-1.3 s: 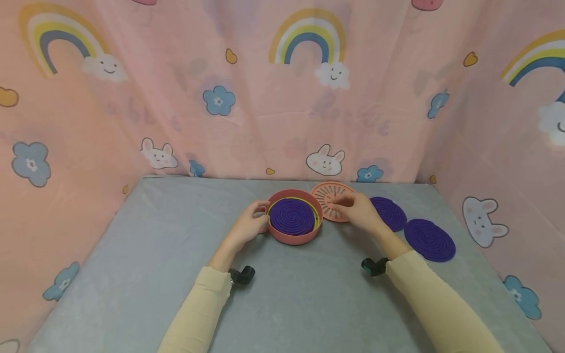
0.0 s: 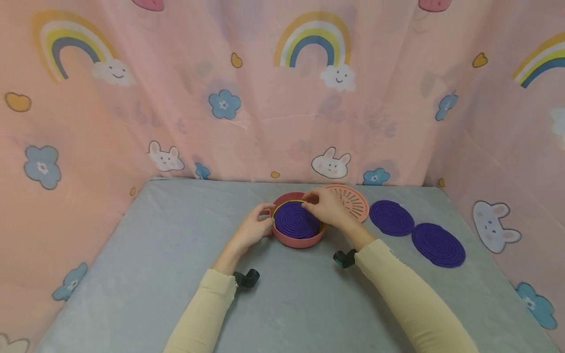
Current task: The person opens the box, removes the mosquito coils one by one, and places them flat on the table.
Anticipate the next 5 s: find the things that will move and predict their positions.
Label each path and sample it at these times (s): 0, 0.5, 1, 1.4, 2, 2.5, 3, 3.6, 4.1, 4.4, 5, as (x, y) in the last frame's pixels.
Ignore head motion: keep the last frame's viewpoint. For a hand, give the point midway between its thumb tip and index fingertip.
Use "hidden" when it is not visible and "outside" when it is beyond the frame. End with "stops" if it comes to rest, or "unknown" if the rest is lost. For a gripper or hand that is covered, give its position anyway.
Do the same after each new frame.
purple mosquito coil: (297, 220) (296, 220) (296, 220) (297, 220) (298, 220) (301, 218) (305, 213) (322, 216) (343, 228) (357, 232) (375, 246)
right hand: (310, 201) (302, 203) (301, 207) (301, 207) (304, 203) (309, 205) (318, 198) (339, 202) (359, 212) (374, 218) (389, 230)

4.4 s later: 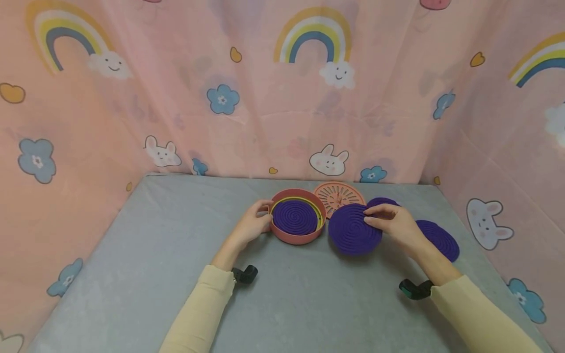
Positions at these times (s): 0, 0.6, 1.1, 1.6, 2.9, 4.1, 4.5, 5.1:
purple mosquito coil: (355, 229) (372, 243) (381, 248) (388, 252) stops
right hand: (371, 215) (386, 227) (397, 236) (410, 242) (369, 220) (332, 208) stops

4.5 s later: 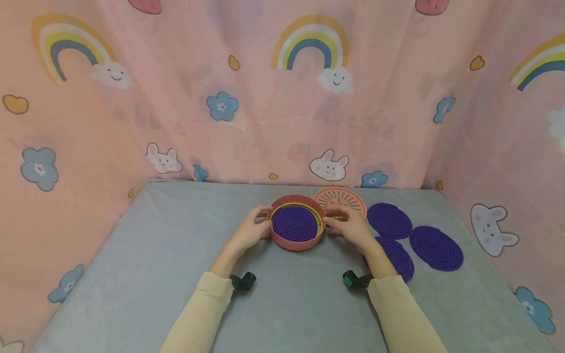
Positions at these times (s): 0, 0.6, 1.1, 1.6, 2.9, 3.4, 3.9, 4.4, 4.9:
left hand: (280, 214) (281, 214) (281, 212) (283, 204) (312, 207) (312, 209) (312, 207) (309, 207) (307, 200)

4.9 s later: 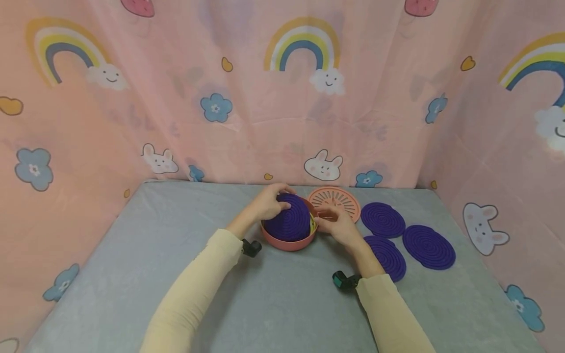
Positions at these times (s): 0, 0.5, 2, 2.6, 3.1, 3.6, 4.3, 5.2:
purple mosquito coil: (286, 217) (280, 208) (194, 209) (191, 220) stops
left hand: (300, 199) (290, 189) (199, 192) (195, 206) (190, 208) (195, 202) (224, 195) (260, 194)

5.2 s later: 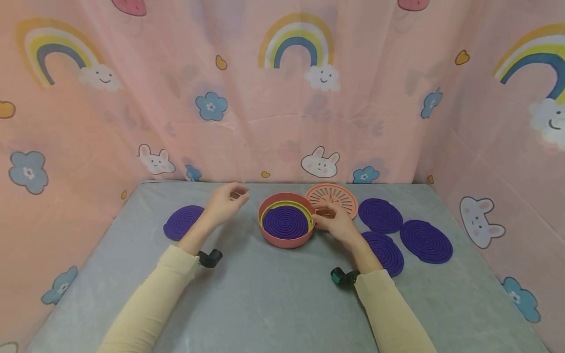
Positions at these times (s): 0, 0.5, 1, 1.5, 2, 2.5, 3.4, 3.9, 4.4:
left hand: (257, 193) (276, 196) (293, 196) (298, 198) (301, 202) (302, 204) (299, 206) (297, 204) (292, 196)

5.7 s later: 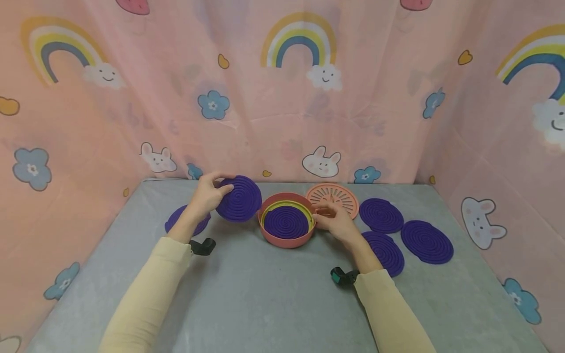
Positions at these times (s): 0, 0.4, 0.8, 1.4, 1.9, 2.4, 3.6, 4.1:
purple mosquito coil: (237, 198) (230, 204) (232, 216) (234, 219) stops
left hand: (243, 182) (233, 189) (235, 200) (239, 206) (241, 202) (249, 197) (282, 191) (299, 195)

